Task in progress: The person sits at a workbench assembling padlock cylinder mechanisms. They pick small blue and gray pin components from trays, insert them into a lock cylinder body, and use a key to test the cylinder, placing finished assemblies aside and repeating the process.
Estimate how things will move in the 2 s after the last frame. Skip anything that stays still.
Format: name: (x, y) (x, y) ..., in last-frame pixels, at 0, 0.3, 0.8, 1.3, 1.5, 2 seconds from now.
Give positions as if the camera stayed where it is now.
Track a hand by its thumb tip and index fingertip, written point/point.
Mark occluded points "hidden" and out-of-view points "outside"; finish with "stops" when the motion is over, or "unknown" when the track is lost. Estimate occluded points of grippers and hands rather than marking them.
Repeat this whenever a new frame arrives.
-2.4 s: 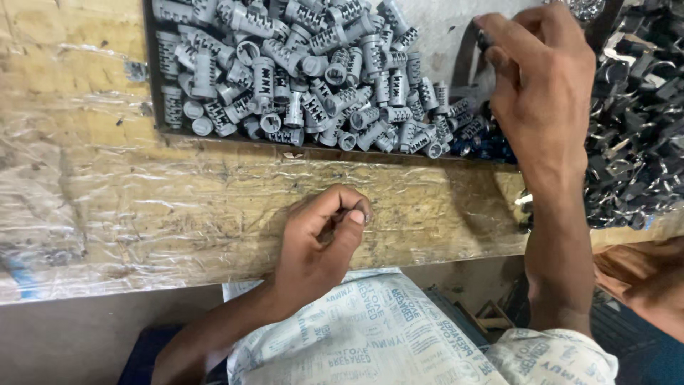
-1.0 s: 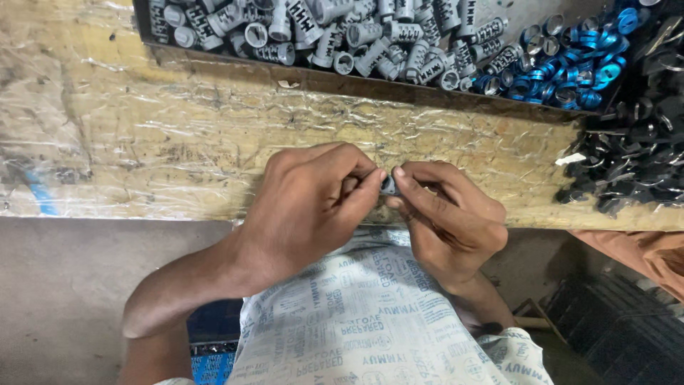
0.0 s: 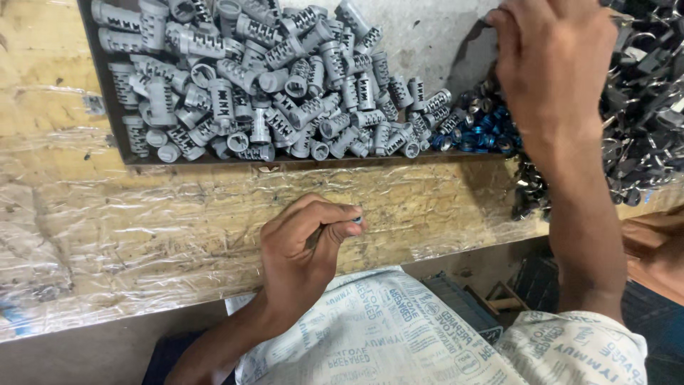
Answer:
gray lock cylinder: (358, 220) (359, 220) (369, 240) hidden hidden hidden
blue cylinder cap: hidden hidden (380, 233) (386, 268) (363, 257) (321, 225)
left hand: (353, 218)/(354, 215) (353, 220)/(354, 217) (366, 242)/(361, 233) (370, 272)/(375, 259) (376, 255)/(385, 248) (328, 224)/(328, 217)
right hand: (506, 29)/(508, 15) (500, 66)/(493, 37) (385, 240)/(392, 230) (360, 282)/(382, 266) (368, 265)/(379, 255) (619, 116)/(624, 104)

